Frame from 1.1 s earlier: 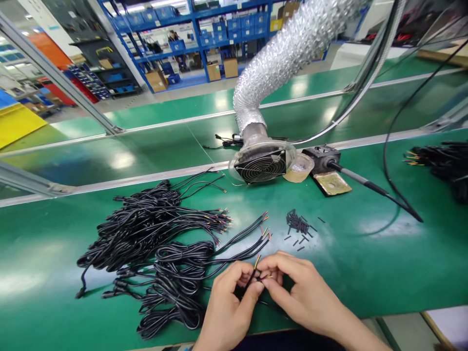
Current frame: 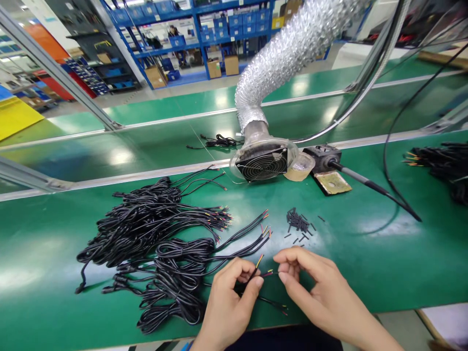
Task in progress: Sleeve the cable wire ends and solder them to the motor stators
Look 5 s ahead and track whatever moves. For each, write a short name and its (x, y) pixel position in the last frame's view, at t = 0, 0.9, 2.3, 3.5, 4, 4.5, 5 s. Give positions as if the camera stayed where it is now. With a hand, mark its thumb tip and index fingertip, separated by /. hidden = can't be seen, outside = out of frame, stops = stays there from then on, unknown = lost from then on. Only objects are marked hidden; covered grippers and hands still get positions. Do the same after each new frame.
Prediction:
black cable with stripped wire ends: (258, 276) (258, 277) (258, 279) (275, 285) stops
black cable with stripped wire ends: (252, 274) (252, 275) (251, 273) (265, 276) (268, 277) (271, 276) (272, 277)
left hand: (258, 277)/(257, 281) (258, 278)/(256, 283) (257, 278)/(258, 281) (270, 276)/(276, 277) stops
right hand: (286, 274)/(277, 268) (275, 279)/(266, 270) (280, 280)/(261, 275) (291, 265)/(281, 257) (295, 269)/(276, 253) (296, 267)/(276, 252) (291, 272)/(271, 259)

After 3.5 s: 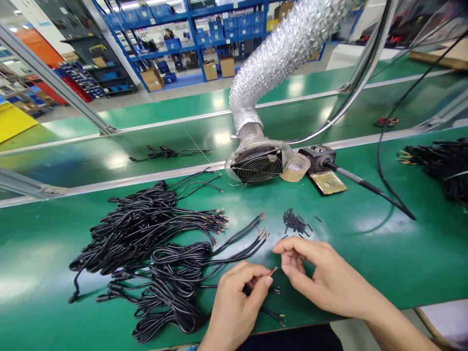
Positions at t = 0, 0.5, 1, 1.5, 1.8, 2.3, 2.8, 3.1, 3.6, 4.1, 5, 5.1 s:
left hand: (267, 279)/(273, 280) (269, 281)/(275, 282) (269, 281)/(275, 282) (268, 282)/(274, 282) (268, 282)/(266, 281) (262, 277)/(267, 275) (262, 277)/(265, 275) (263, 277)/(266, 276) (264, 280)/(267, 278) (259, 275)/(263, 274) (260, 276)/(264, 279) (261, 276)/(264, 278)
right hand: (287, 268)/(277, 260) (291, 272)/(272, 256) (293, 270)/(272, 255) (287, 275)/(267, 262) (293, 253)/(284, 242) (298, 247)/(292, 252) (286, 266)/(280, 265) (285, 269)/(279, 266) (277, 275)/(270, 272) (305, 241)/(309, 250) (287, 265)/(280, 269) (287, 264)/(279, 267)

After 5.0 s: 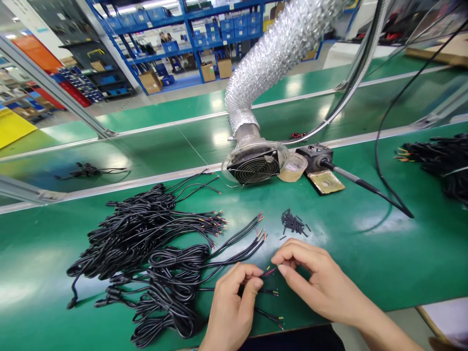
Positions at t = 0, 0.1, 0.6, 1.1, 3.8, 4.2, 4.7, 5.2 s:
black cable with stripped wire ends: (260, 277) (260, 277) (263, 282) (267, 293) stops
black cable with stripped wire ends: (248, 253) (248, 253) (248, 253) (255, 249) (252, 263) (254, 265) stops
left hand: (258, 278)/(262, 281) (258, 279)/(262, 280) (260, 285)/(261, 286) (254, 253)/(261, 251) (263, 271)/(265, 268) (260, 268)/(263, 272) stops
right hand: (284, 266)/(277, 271) (284, 266)/(277, 269) (278, 281)/(270, 284) (296, 250)/(291, 253) unknown

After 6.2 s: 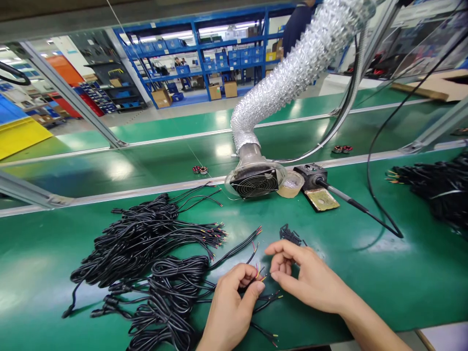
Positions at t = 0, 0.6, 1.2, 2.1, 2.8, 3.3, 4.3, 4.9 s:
left hand: (260, 281)/(260, 286) (260, 283)/(260, 289) (260, 285)/(260, 288) (255, 277)/(259, 280) (256, 280)/(257, 281) (253, 278)/(257, 276) (256, 279)/(260, 282) (261, 285)/(265, 288)
right hand: (279, 274)/(268, 259) (278, 274)/(265, 259) (270, 285)/(257, 271) (276, 266)/(268, 273) (276, 272)/(268, 265) (284, 252)/(283, 259) (272, 274)/(258, 266) (297, 247)/(290, 246)

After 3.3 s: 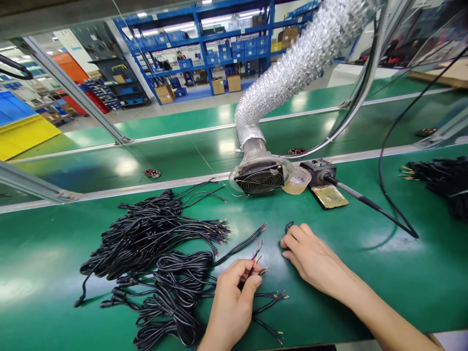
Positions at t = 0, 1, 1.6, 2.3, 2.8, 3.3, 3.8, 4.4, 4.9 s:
left hand: (257, 275)/(262, 272) (260, 276)/(264, 278) (266, 282)/(270, 285) (263, 273)/(265, 275) (265, 275)/(268, 277) stops
right hand: (289, 249)/(288, 256) (277, 271)/(262, 263) (303, 245)/(296, 243) (289, 259)/(292, 268) (282, 262)/(285, 268) (284, 266)/(285, 272) stops

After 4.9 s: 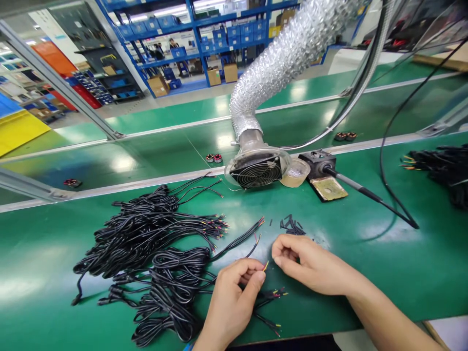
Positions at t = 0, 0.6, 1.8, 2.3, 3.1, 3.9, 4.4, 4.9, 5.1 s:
black cable with stripped wire ends: (257, 272) (258, 271) (262, 273) (263, 277) (264, 276) (264, 291) (266, 275) stops
black cable with stripped wire ends: (252, 251) (252, 251) (252, 251) (252, 251) (252, 251) (252, 251) (255, 253) (255, 259) (255, 260)
left hand: (262, 273)/(265, 275) (262, 273)/(265, 276) (265, 274)/(269, 277) (266, 277)/(270, 284) (267, 278)/(271, 285) (261, 271)/(262, 269) (251, 258)/(259, 253) (260, 259)/(263, 261) (259, 259)/(262, 261)
right hand: (279, 262)/(281, 268) (279, 259)/(283, 265) (276, 268)/(275, 272) (283, 264)/(283, 269) (279, 270)/(283, 276) (282, 294)/(275, 293) (267, 218)/(270, 222) (271, 244)/(266, 248) (270, 243)/(266, 244)

